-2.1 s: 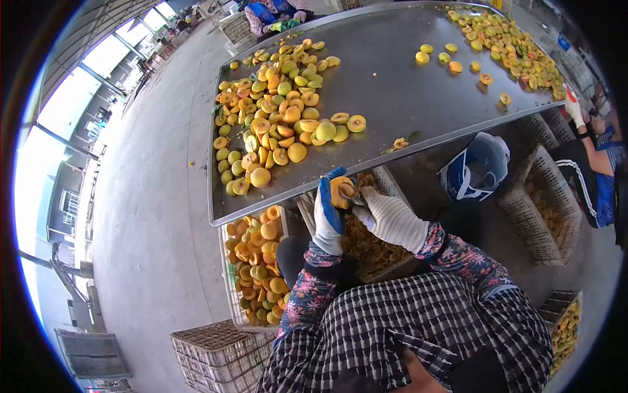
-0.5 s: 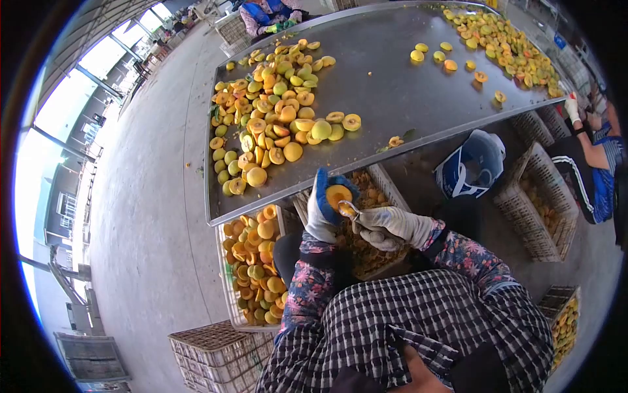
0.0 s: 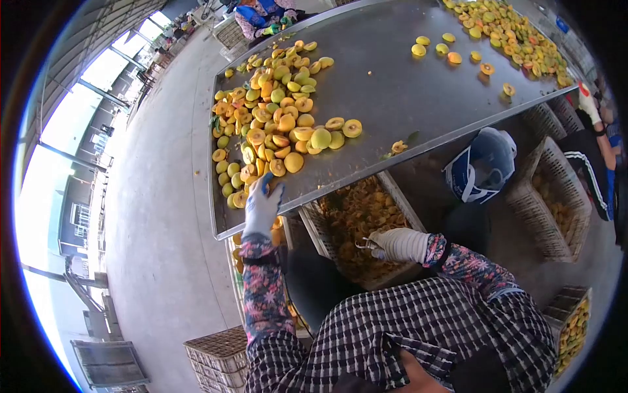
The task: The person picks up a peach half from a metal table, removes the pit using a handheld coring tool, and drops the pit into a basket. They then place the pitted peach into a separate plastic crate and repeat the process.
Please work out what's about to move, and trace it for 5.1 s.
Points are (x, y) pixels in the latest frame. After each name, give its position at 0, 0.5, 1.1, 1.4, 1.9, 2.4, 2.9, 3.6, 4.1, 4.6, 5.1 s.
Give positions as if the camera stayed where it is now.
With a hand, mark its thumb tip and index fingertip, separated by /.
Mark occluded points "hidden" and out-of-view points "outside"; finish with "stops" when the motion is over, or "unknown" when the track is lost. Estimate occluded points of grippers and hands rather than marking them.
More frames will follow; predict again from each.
metal coring tool: (367, 245) (369, 236) (343, 199) (332, 205) (332, 218) (339, 220) (338, 229) (340, 219) (354, 216) (371, 232) (369, 231)
peach half: (321, 139) (323, 132) (321, 193) (317, 204) (319, 212) (327, 210) (334, 216) (338, 208) (321, 205) hidden hidden
peach half: (293, 162) (293, 162) (293, 162) (293, 162) (293, 162) (293, 162) (293, 162) (293, 162) (293, 162) (293, 162) (272, 175)
left hand: (282, 186)/(269, 176) (330, 140)/(323, 125) (300, 199)/(317, 172) (303, 210)/(310, 180) (305, 204)/(313, 194) (312, 196)/(321, 190) (319, 193)/(337, 197) (321, 184)/(338, 189) (300, 186)/(313, 184) (287, 168)/(281, 165) (303, 173)/(288, 160)
right hand: (375, 253)/(376, 244) (379, 246)/(379, 236) (351, 219)/(350, 203) (339, 226)/(342, 208) (340, 235)/(344, 218) (348, 234)/(347, 214) (338, 242)/(338, 235) (347, 224)/(346, 243) (364, 220)/(360, 236) (378, 241)/(380, 229) (379, 238)/(376, 223)

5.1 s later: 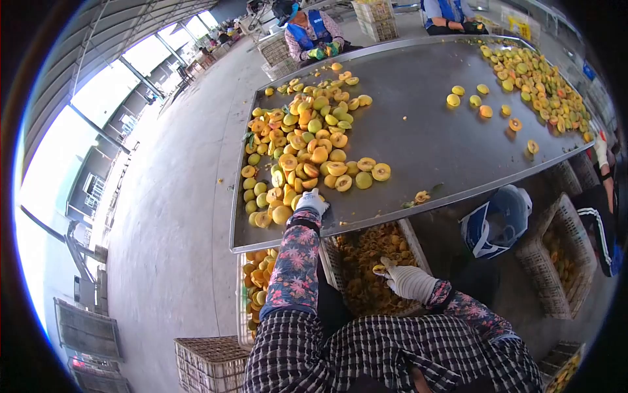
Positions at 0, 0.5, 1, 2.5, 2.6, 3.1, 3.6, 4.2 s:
metal coring tool: (382, 272) (371, 256) (351, 254) (356, 270) (357, 271) (380, 280) (390, 275) (378, 274)
peach half: (298, 202) (315, 223) (344, 246) (353, 263) (354, 263) hidden hidden hidden
peach half: (381, 172) (381, 172) (381, 172) (381, 172) (381, 172) (381, 172) (384, 171) (341, 207)
left hand: (328, 206)/(316, 191) (299, 212)/(323, 209) (325, 235)/(348, 227) (343, 234)/(363, 241) (344, 234)/(364, 241) (298, 243)/(294, 243) (382, 168)/(378, 154) (328, 193)/(340, 188)
right hand: (389, 280)/(389, 266) (375, 271)/(377, 255) (357, 267)/(362, 256) (361, 277)/(359, 293) (365, 273)/(361, 291) (383, 289)/(388, 282) (396, 283)/(395, 275) (385, 284)/(388, 272)

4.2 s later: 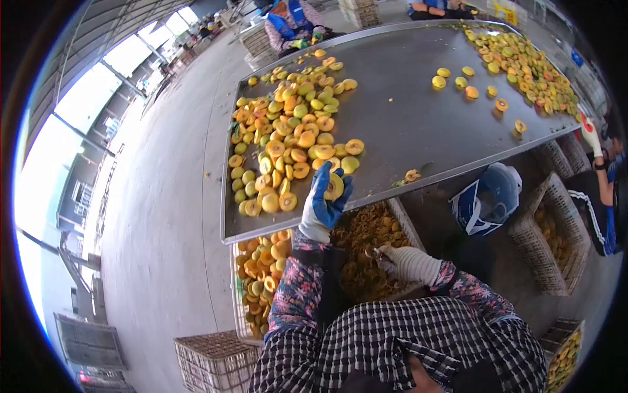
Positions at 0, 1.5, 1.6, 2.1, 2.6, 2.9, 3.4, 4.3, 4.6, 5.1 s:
metal coring tool: (374, 254) (352, 242) (352, 244) (359, 245) (358, 250) (356, 249) (359, 252) (378, 256) (375, 253) (344, 233)
peach half: (333, 187) (343, 233) (344, 233) (353, 236) (357, 240) (354, 240) (339, 236) hidden hidden hidden
peach half: (349, 164) (349, 164) (349, 164) (349, 164) (349, 164) (349, 164) (349, 164) (354, 162) (336, 167) (340, 221)
left hand: (319, 173)/(330, 168) (318, 216)/(350, 217) (320, 217)/(348, 217) (342, 215)/(360, 221) (351, 216)/(364, 222) (337, 212)/(362, 225) (330, 215)/(338, 217) (361, 169)/(349, 152) (325, 157)/(341, 159) (348, 232)/(336, 207)
right hand: (382, 264)/(383, 252) (352, 255)/(352, 257) (352, 258)/(353, 254) (360, 259)/(356, 247) (359, 257)/(359, 260) (358, 254)/(360, 272) (366, 256)/(367, 273) (387, 265)/(382, 249) (381, 264)/(381, 248) (353, 248)/(356, 231)

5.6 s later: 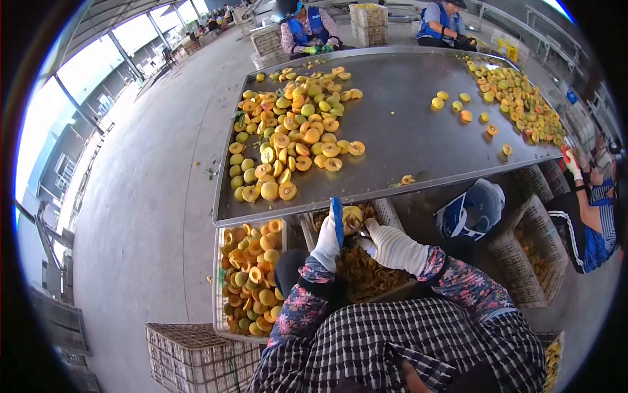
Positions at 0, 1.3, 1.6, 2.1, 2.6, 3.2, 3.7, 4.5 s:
metal coring tool: (360, 229) (360, 236) (362, 235) (366, 228) (375, 251) (376, 245) (377, 223) (368, 220)
peach half: (334, 164) (334, 164) (334, 164) (334, 164) (334, 164) (337, 164) (348, 181) (360, 211)
left hand: (340, 208)/(349, 205) (345, 192)/(364, 211) (346, 196)/(361, 209) (347, 191)/(366, 206) (276, 203)/(270, 208) (342, 163)/(329, 155) (340, 177)/(346, 169) (362, 207)/(359, 194)
right hand: (362, 243)/(366, 229) (361, 248)/(356, 238) (359, 248)/(360, 238) (371, 233)/(367, 252) (381, 254)/(378, 244) (385, 255)/(379, 241) (381, 239)/(381, 224) (370, 236)/(371, 220)

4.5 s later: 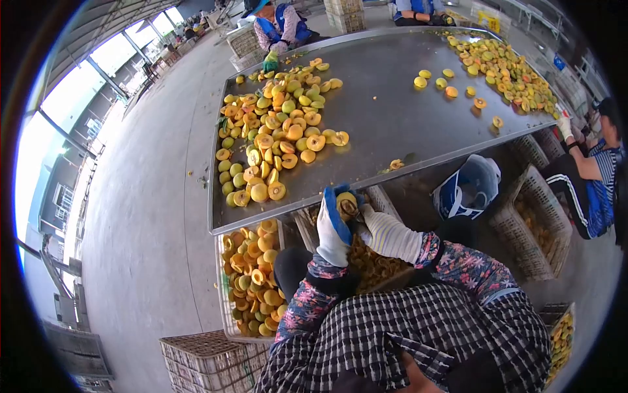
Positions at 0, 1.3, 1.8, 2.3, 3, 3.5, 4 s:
metal coring tool: (354, 213) (353, 224) (349, 221) (348, 216) (353, 220) (354, 228) (349, 218)
peach half: (345, 204) (342, 213) (339, 211) (340, 209) (348, 210) (326, 213) (347, 205)
left hand: (347, 200)/(343, 188) (322, 198)/(347, 199) (311, 197)/(340, 193) (317, 193)/(347, 196) (330, 186)/(355, 204) (314, 199)/(316, 192) (319, 189)/(347, 193)
right hand: (358, 229)/(358, 213) (356, 234)/(361, 218) (356, 233)/(346, 226) (356, 230)/(347, 221) (354, 226)/(354, 239) (364, 239)/(363, 245) (359, 233)/(359, 220)

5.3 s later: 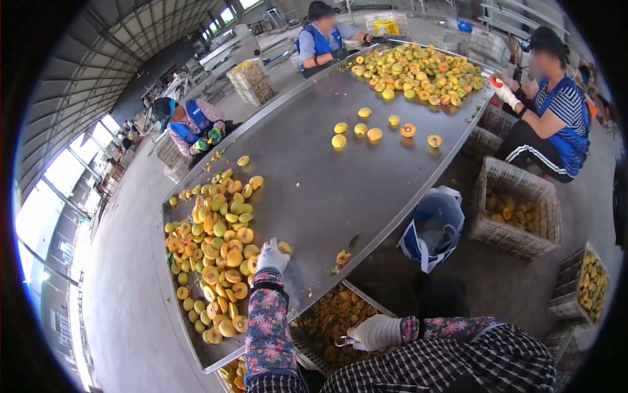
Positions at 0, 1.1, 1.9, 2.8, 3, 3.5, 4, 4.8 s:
metal coring tool: (344, 342) (292, 345) (292, 361) (325, 356) (343, 344) (340, 354) (339, 349) hidden
peach half: (284, 249) (281, 348) (282, 354) (280, 352) (250, 380) hidden hidden hidden
left hand: (288, 255)/(275, 239) (255, 346)/(270, 333) (282, 350)/(264, 343) (258, 342)/(268, 337) (233, 375)/(239, 369) (266, 356)/(257, 347) (242, 357)/(237, 353) outside
right hand: (357, 347)/(359, 340) (308, 353)/(308, 341) (296, 373)/(301, 366) (335, 363)/(338, 363) (353, 349)/(340, 335) (345, 358)/(335, 345) (344, 353)/(334, 342) (348, 357)/(335, 346)

